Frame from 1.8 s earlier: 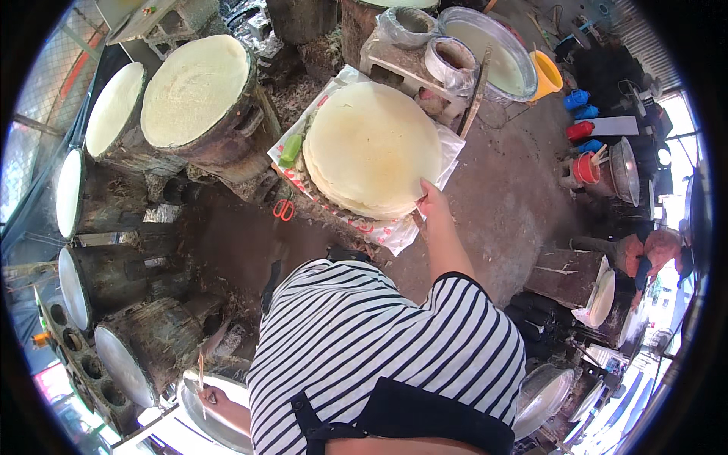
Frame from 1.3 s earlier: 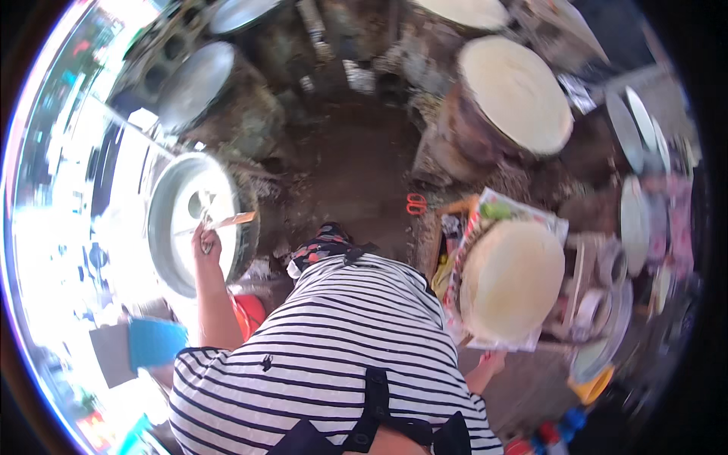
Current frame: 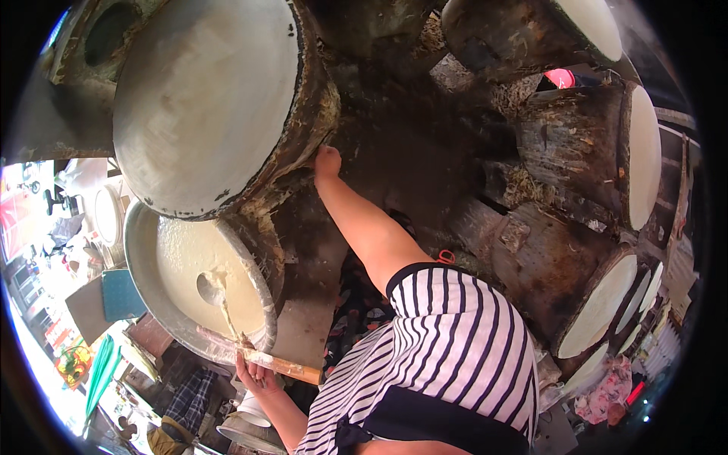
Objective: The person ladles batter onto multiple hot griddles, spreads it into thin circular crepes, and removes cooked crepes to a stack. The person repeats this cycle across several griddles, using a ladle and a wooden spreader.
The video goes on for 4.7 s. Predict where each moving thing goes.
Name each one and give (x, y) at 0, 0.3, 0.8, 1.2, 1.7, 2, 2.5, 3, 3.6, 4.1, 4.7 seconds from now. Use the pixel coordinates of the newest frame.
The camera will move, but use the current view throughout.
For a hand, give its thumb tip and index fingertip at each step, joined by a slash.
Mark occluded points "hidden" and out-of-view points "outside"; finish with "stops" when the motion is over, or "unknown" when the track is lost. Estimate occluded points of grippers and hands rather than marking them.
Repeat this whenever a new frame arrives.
metal ladle: (220, 303) (218, 299) (221, 305) (225, 318) (229, 282) (227, 277) (132, 396) (185, 370) hidden outside outside
long wooden-handled spreader: (259, 357) (260, 355) (274, 334) (224, 265) (220, 257) (231, 268) (93, 350) (59, 267) outside outside outside
left hand: (234, 353)/(243, 339) (234, 353)/(243, 338) (251, 337)/(256, 333) (254, 322)/(264, 319) (260, 285)/(268, 285) (247, 277)/(254, 281) (171, 406)/(183, 411) (214, 386)/(226, 396) unknown
right hand: (322, 146)/(318, 149) (321, 147)/(316, 152) (282, 293)/(293, 304) (260, 255)/(263, 250) (246, 244)/(251, 238) (255, 253)/(259, 246) (75, 305)/(82, 293) (111, 195)/(93, 194) outside outside outside

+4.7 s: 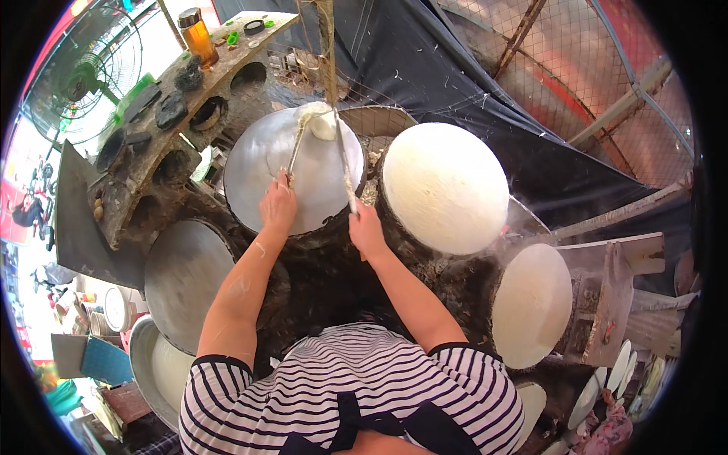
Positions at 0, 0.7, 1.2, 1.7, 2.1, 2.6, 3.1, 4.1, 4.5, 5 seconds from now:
metal ladle: (299, 136) (257, 128) (244, 157) (238, 168) (228, 178) (218, 183) (216, 192) (192, 216) (186, 237) (189, 233)
long wooden-handled spreader: (348, 182) (335, 159) (334, 148) (305, 160) (305, 147) (300, 145) (288, 139) (268, 149) (282, 179) (261, 209)
left hand: (292, 191)/(283, 172) (275, 177)/(266, 168) (272, 203)/(275, 209) (265, 214)/(269, 222) (257, 224)/(262, 228) (251, 225)/(257, 232) (250, 232)/(258, 238) (228, 259)/(237, 264) (227, 278)/(235, 280) (218, 282)/(226, 284)
right hand: (352, 215)/(353, 201) (344, 194)/(342, 183) (339, 178)/(337, 170) (318, 194)/(316, 179) (320, 175)/(319, 165) (320, 165)/(316, 159) (319, 158)/(311, 152) (320, 148)/(309, 147) (336, 149)/(324, 151) (279, 242)/(283, 246)

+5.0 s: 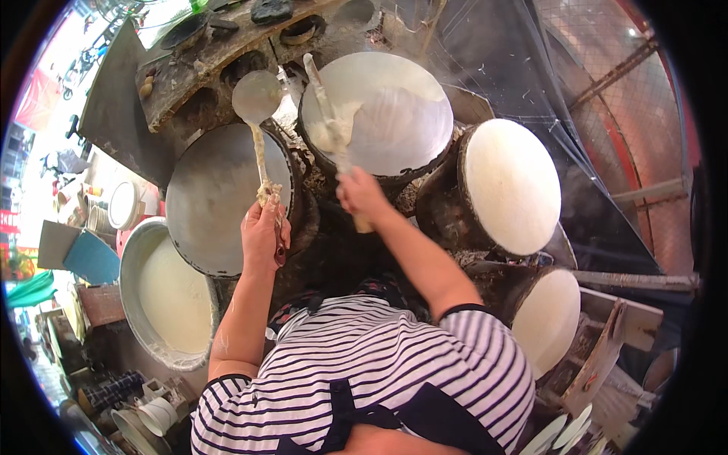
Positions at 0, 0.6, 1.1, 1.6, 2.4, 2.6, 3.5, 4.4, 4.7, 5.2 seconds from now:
metal ladle: (257, 134) (262, 149) (276, 151) (310, 151) (333, 142) (341, 140) (314, 124) (324, 108) (332, 112) (337, 114)
long wooden-handled spreader: (336, 139) (323, 174) (332, 176) (339, 185) (413, 174) (392, 186) (426, 136) (447, 115) (450, 122) (435, 143)
left hand: (272, 198)/(279, 203) (264, 212)/(270, 220) (279, 215)/(283, 224) (306, 214)/(312, 222) (331, 204)/(336, 209) (338, 201)/(343, 205) (311, 183)/(315, 194) (312, 167)/(314, 178) (319, 171)/(322, 181) (325, 170)/(329, 181)
right hand: (344, 178)/(345, 184) (323, 194)/(314, 203) (334, 199)/(330, 212) (351, 207)/(346, 223) (416, 194)/(411, 211) (406, 206)/(402, 225) (437, 187)/(439, 179) (436, 169)/(447, 149) (436, 172)/(446, 152) (422, 183)/(435, 164)

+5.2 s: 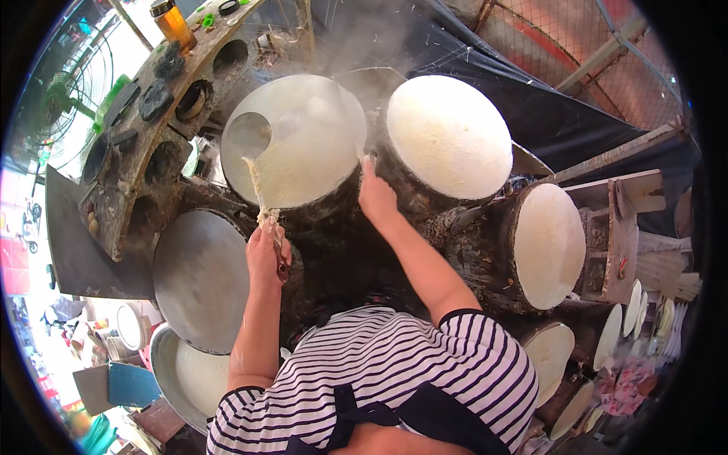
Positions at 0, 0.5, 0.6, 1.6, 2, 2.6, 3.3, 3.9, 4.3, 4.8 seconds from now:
metal ladle: (251, 166) (244, 176) (243, 178) (252, 144) (243, 181) (140, 274) (171, 391) (233, 417) (278, 439) (288, 451)
long wooden-handled spreader: (356, 139) (332, 140) (323, 146) (325, 196) (275, 180) (350, 159) (324, 165) (252, 428) (283, 443) (291, 453)
thin round crepe: (548, 359) (548, 359) (548, 359) (548, 359) (548, 359) (548, 359) (548, 359) (548, 359) (539, 389) (565, 423)
left hand: (267, 221)/(276, 228) (264, 224)/(272, 229) (265, 226)/(273, 230) (270, 197)/(259, 189) (234, 205)/(237, 213) (154, 334)/(163, 339) (192, 416)/(195, 408) (254, 439)/(243, 424) (296, 444)/(287, 437) (303, 453)/(297, 446)
right hand: (363, 180)/(366, 157) (355, 174)/(346, 151) (355, 171)/(341, 150) (327, 228)/(331, 207) (299, 216)/(300, 200) (382, 190)/(379, 172) (335, 204)/(337, 195) (335, 395)/(333, 386) (500, 398)/(510, 391) (566, 433)/(563, 430)

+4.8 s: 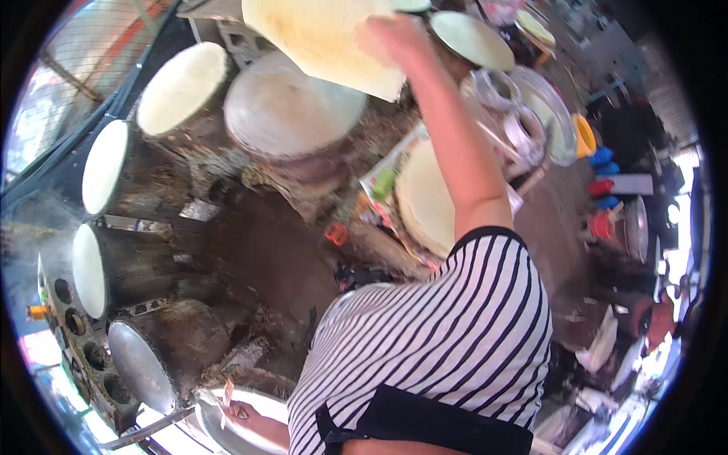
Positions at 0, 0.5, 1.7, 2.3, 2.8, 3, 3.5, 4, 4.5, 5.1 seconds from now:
metal ladle: (213, 399) (234, 400) (248, 433) (231, 419) (239, 426) (239, 424) (228, 416) (226, 400) (238, 403) (251, 418)
long wooden-handled spreader: (226, 402) (244, 403) (261, 427) (240, 410) (248, 416) (250, 416) (234, 415) (231, 404) (244, 408) (267, 414)
thin round crepe: (324, 36) (455, 190) (455, 221) (455, 221) (455, 221) (455, 221) (455, 221) (455, 221) hidden hidden
thin round crepe: (182, 88) (182, 88) (182, 88) (174, 88) (123, 86) (125, 91) (378, 101) (450, 182) (451, 196) (447, 194)
left hand: (239, 394)/(223, 391) (255, 408)/(241, 403) (260, 438)/(258, 434) (235, 414)/(234, 409) (240, 415)/(238, 411) (241, 420)/(239, 414) (236, 419)/(235, 413) (232, 406)/(230, 398) (240, 403)/(238, 395) (255, 422)/(251, 413)
right hand: (366, 27)/(370, 35) (489, 222)/(485, 219) (205, 133)/(202, 126) (194, 83)/(197, 82) (126, 63)/(131, 63) (123, 70)/(130, 67) (468, 106)/(463, 102) (491, 218)/(489, 217) (468, 246)/(465, 244) (462, 212)/(463, 211)

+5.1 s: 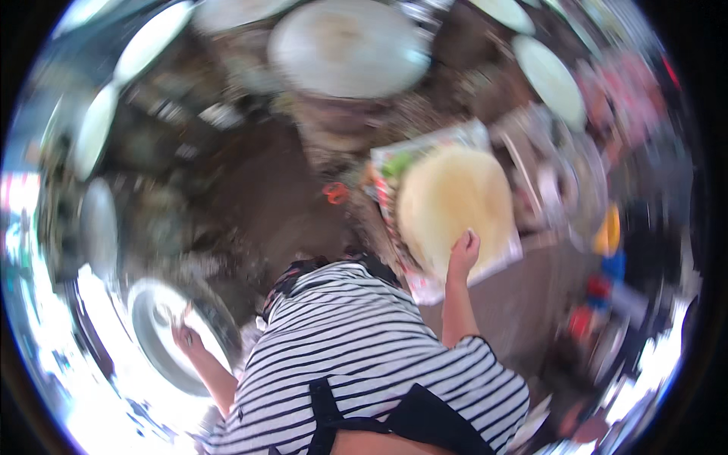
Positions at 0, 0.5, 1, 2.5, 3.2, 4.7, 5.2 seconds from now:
metal ladle: (167, 317) (174, 323) (179, 323) (76, 281) (82, 207) (77, 267) (84, 287)
long wooden-handled spreader: (183, 321) (194, 317) (156, 294) (86, 210) (107, 180) (94, 197) (94, 206)
left hand: (169, 322)/(170, 313) (190, 320)/(191, 312) (189, 308)/(195, 305) (89, 291)/(90, 287) (102, 211)/(97, 217) (94, 251)/(97, 248) (98, 274)/(102, 268)
right hand: (462, 235)/(463, 235) (192, 301)/(200, 303) (148, 265)/(150, 263) (106, 191)/(110, 192) (122, 172)/(120, 174) (110, 189)/(107, 188) (109, 197)/(104, 198)

